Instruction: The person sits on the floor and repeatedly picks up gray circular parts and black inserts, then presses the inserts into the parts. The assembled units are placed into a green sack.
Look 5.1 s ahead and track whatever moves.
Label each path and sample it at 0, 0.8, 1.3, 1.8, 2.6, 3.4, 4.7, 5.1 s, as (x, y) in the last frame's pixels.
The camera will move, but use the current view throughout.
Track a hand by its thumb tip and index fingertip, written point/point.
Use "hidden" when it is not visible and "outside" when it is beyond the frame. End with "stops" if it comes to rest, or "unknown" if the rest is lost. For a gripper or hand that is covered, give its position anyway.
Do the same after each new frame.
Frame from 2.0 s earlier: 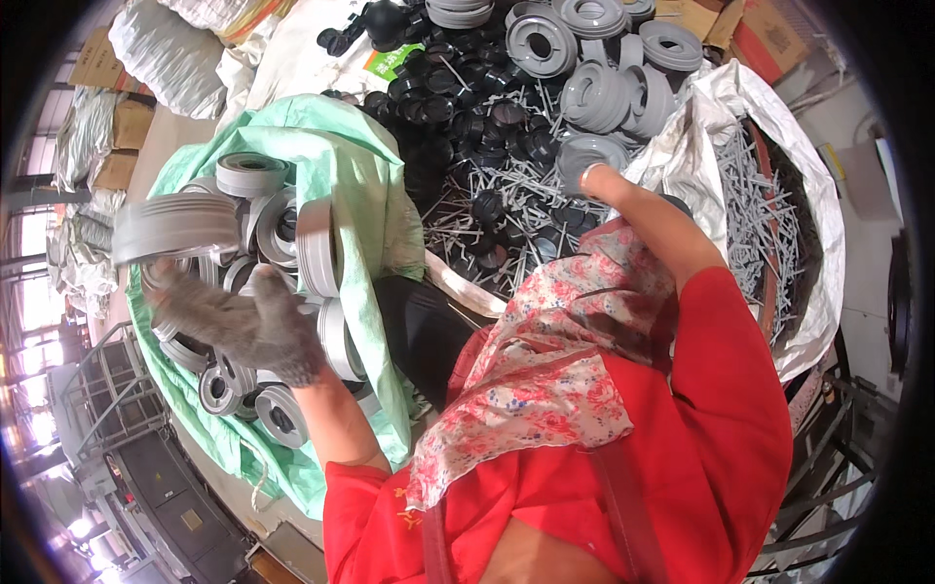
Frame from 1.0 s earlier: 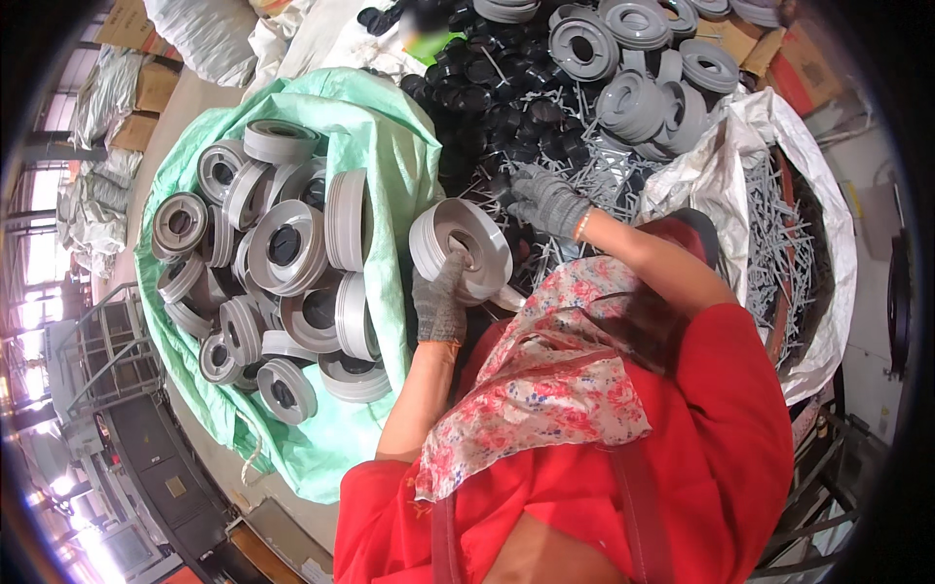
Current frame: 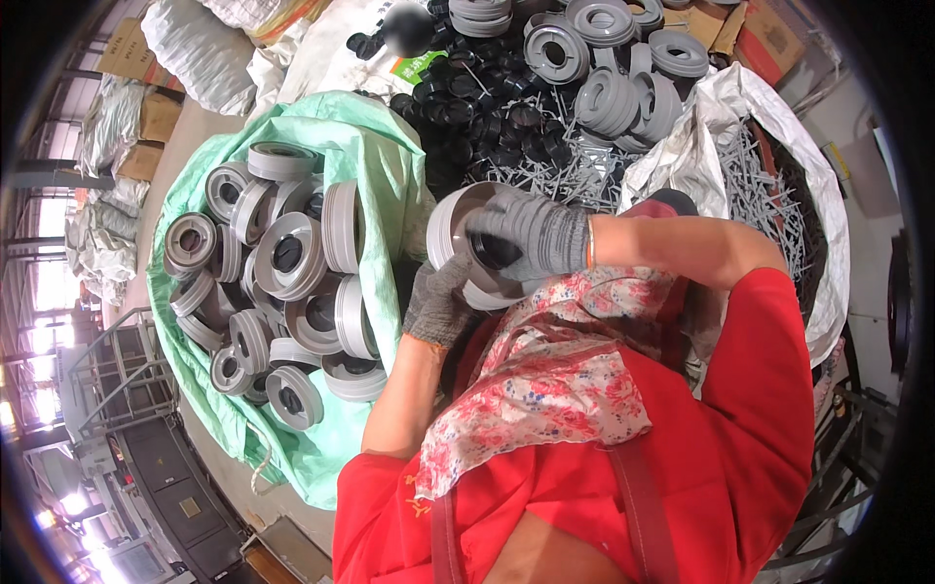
gray plastic ring: (479, 245) (445, 226) (222, 284) stops
gray plastic ring: (599, 101) (599, 101) (598, 115) (487, 204) (491, 244) (473, 244) (479, 230) (462, 220)
gray plastic ring: (622, 108) (622, 108) (620, 114) (524, 203) (525, 247) (524, 212) (538, 266) (538, 266)
black plastic insert: (495, 245) (484, 216) (233, 215) hidden hidden hidden hidden hidden
left hand: (468, 257)/(477, 238) (473, 245)/(446, 222) (476, 231)/(456, 178) (527, 256)/(492, 225) (483, 239)/(496, 237) (456, 234)/(461, 236) (462, 258)/(472, 239) (477, 267)/(443, 235)
right hand: (507, 265)/(477, 225) (477, 235)/(478, 218) (592, 142)/(587, 132) (529, 189)/(535, 175) (517, 208)/(508, 209) (520, 203)/(520, 207) (507, 257)/(474, 207) (478, 231)/(488, 245)

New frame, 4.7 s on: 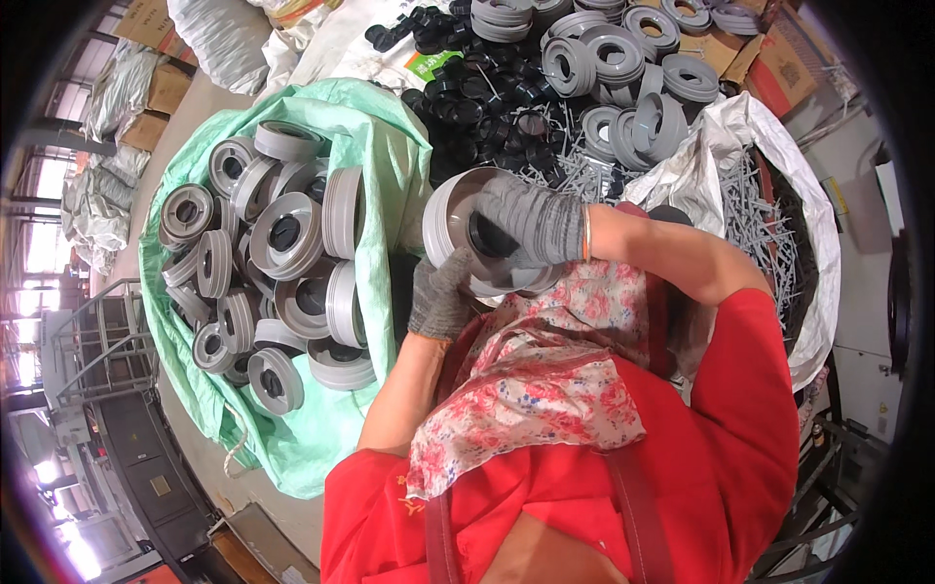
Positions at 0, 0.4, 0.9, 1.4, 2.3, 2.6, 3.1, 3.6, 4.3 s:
gray plastic ring: (476, 231) (460, 219) (213, 225) stops
gray plastic ring: (535, 277) (535, 277) (535, 277) (515, 251) (501, 244) (478, 220) (211, 157) (291, 190) (291, 190)
gray plastic ring: (602, 131) (602, 131) (602, 131) (602, 131) (602, 131) (602, 131) (600, 124) (600, 130) (517, 239)
gray plastic ring: hidden hidden hidden (627, 138) (627, 138) (627, 138) (627, 138) (638, 140) (565, 204)
black plastic insert: hidden hidden (532, 153) (528, 157) (514, 251) (500, 229) (212, 161) (288, 182) (288, 182)
left hand: (461, 253)/(471, 236) (476, 263)/(444, 229) (475, 230)/(454, 211) (497, 238)/(498, 236) (485, 254)/(496, 229) (499, 249)/(488, 218) (321, 146)/(261, 124) (512, 233)/(507, 188) (513, 261)/(489, 212)
right hand: (504, 257)/(476, 205) (479, 228)/(486, 243) (532, 168)/(541, 144) (529, 176)/(533, 147) (519, 266)/(492, 229) (503, 261)/(508, 206) (589, 151)/(586, 140) (597, 160)/(596, 140) (533, 150)/(528, 121)

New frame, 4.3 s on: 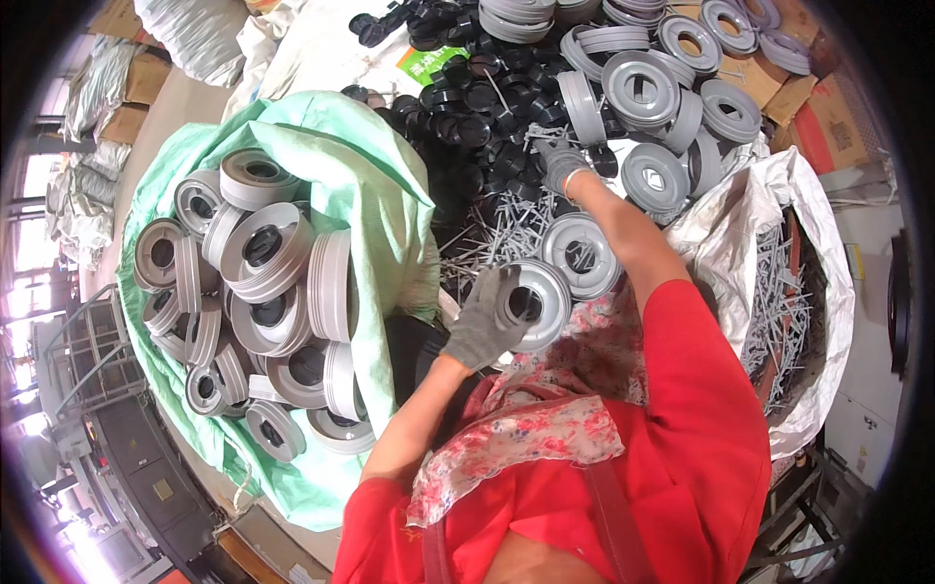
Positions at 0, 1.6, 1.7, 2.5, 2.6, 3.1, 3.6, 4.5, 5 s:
gray plastic ring: (526, 304) (468, 310) (458, 312) (215, 301) stops
gray plastic ring: (580, 255) (580, 255) (580, 255) (507, 290) (487, 283) (478, 271) (492, 305) (145, 288) (151, 292)
gray plastic ring: (581, 108) (581, 108) (581, 108) (581, 108) (581, 108) (581, 108) (581, 108) (579, 107) (471, 258)
black plastic insert: (535, 158) (503, 352) (502, 360) hidden hidden hidden hidden hidden hidden
black plastic insert: hidden hidden hidden hidden (503, 137) (487, 252) (498, 286) (144, 297) (150, 292)
left hand: (520, 323)/(495, 267) (501, 404)/(473, 359) (502, 408)/(469, 364) (511, 342)/(490, 289) (501, 328)/(477, 296) (461, 306)/(473, 284) (470, 367)/(490, 331) (335, 308)/(284, 262) (475, 269)/(467, 257)
right hand: (544, 177)/(539, 140) (493, 361)/(495, 348) (492, 353)/(488, 371) (508, 181)/(499, 162) (513, 166)/(503, 153) (492, 302)/(479, 263) (510, 364)/(483, 332) (562, 134)/(574, 125) (526, 173)/(533, 158)

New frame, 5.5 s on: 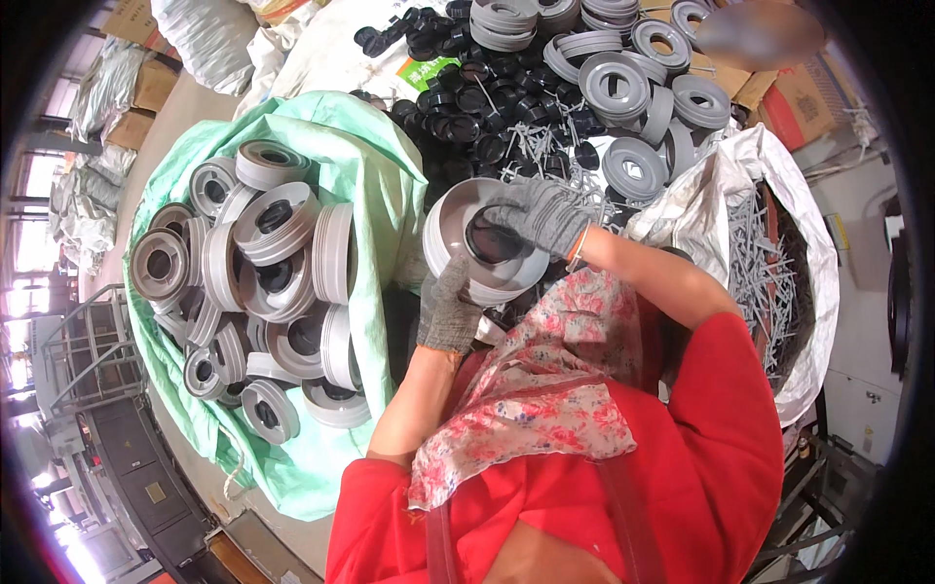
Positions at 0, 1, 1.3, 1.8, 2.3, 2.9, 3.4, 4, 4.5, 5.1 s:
gray plastic ring: (485, 241) (458, 253) (372, 245) (231, 265) hidden hidden hidden hidden hidden hidden
black plastic insert: (495, 235) (472, 256) hidden hidden hidden hidden hidden hidden hidden hidden
green woven sack: (275, 296) (275, 296) (275, 296) (275, 296) (275, 296) (275, 296) (275, 296) (275, 296) (283, 291) (295, 283)
stack of gray plastic rings: (614, 86) (614, 86) (614, 86) (614, 86) (598, 119) (532, 241) (578, 234) (578, 234) (578, 234) hidden
gray plastic ring: (634, 168) (634, 168) (634, 168) (634, 168) (614, 193) hidden hidden hidden hidden hidden
gray plastic ring: hidden (593, 45) (593, 45) (593, 45) (593, 45) (593, 45) (562, 85) (489, 197) (489, 197) hidden
gray plastic ring: hidden hidden hidden hidden hidden (679, 103) (679, 103) (678, 106) (564, 120) hidden
left hand: (459, 258)/(472, 237) (470, 294)/(470, 272) (438, 297)/(401, 272) (446, 269)/(418, 227) (489, 281)/(476, 248) (426, 252)/(404, 239) (426, 276)/(407, 257) (429, 285)/(414, 261) (344, 389)/(289, 395) (268, 481)/(262, 476)
right hand: (494, 218)/(493, 208) (486, 302)/(495, 283) (492, 230)/(495, 272) (658, 74)/(674, 61) (647, 115)/(647, 99) (594, 182)/(570, 168) (560, 76)/(565, 72) (696, 102)/(712, 104) (573, 128)/(575, 88) (343, 114)/(336, 123)

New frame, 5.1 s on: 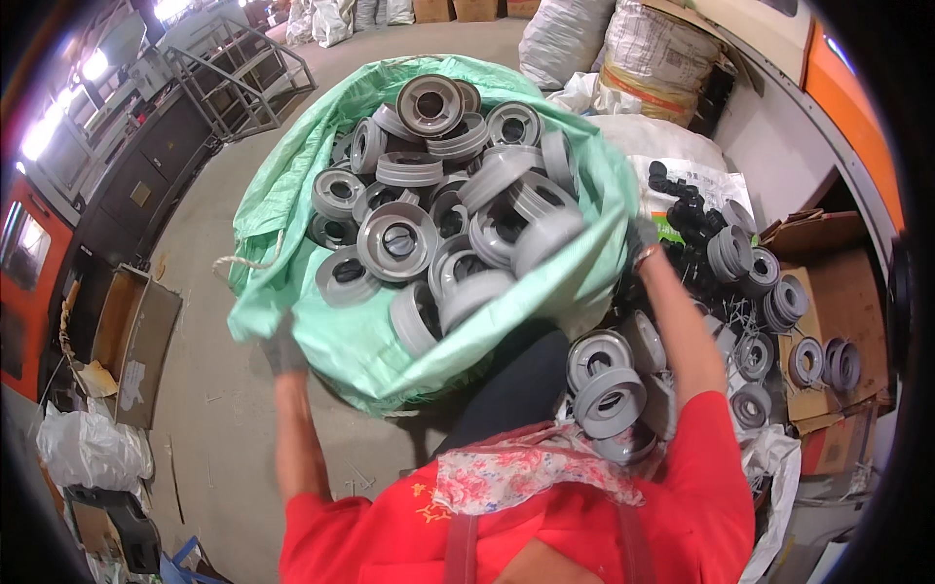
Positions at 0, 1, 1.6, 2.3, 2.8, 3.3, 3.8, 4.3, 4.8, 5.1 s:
green woven sack: (438, 234) (428, 252) (428, 238) (442, 205) (463, 223) (462, 229) (441, 217) (454, 222) stops
gray plastic ring: hidden hidden hidden hidden hidden hidden hidden (356, 172) (278, 220) (275, 231)
left hand: (287, 310)/(280, 301) (461, 348)/(419, 305) (474, 218)/(441, 213) (450, 187)/(440, 192) (357, 262)/(356, 258) (259, 256)/(268, 255) (184, 249)/(190, 242) (401, 174)/(395, 145) (302, 234)/(295, 206) (317, 220)/(304, 214)
right hand: (629, 198)/(614, 196) (529, 302)/(547, 268) (533, 200)/(549, 183) (525, 186)/(537, 150) (537, 315)/(549, 296) (561, 258)/(573, 216) (545, 274)/(556, 254) (503, 336)/(511, 317) (496, 342)/(503, 306) (486, 344)/(495, 310)

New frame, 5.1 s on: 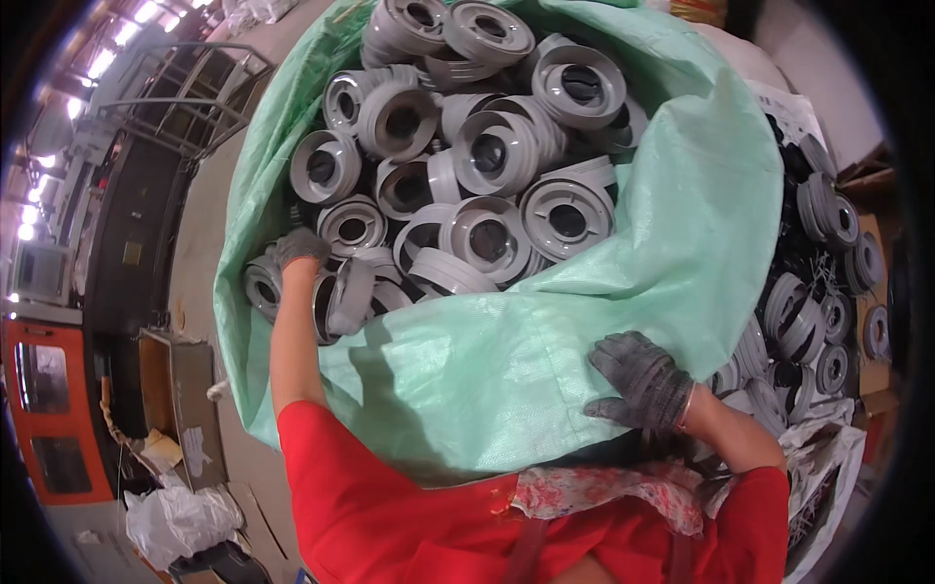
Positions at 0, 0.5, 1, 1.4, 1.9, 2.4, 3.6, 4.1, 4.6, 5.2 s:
gray plastic ring: (715, 422) (715, 422) (715, 422) (715, 422) (715, 422) (715, 422) (729, 366) (728, 383) (740, 394) (697, 397)
black plastic insert: hidden hidden hidden hidden hidden hidden (753, 391) (756, 402) (760, 413) (728, 420)
left hand: (316, 251)/(299, 246) (581, 345)/(570, 308) (628, 337)/(652, 295) (656, 277)/(656, 223) (619, 296)/(608, 241) (676, 283)/(667, 239) (748, 429)/(740, 390) (747, 458)/(747, 401) (719, 487)/(759, 458) (676, 459)/(727, 453)
right hand: (590, 412)/(592, 357) (650, 404)/(667, 355) (764, 368)/(771, 352) (752, 265)/(763, 247) (726, 220)/(723, 208) (737, 328)/(738, 318) (742, 416)/(760, 385) (720, 441)/(749, 394) (750, 419)/(765, 380) (728, 398)/(719, 374)

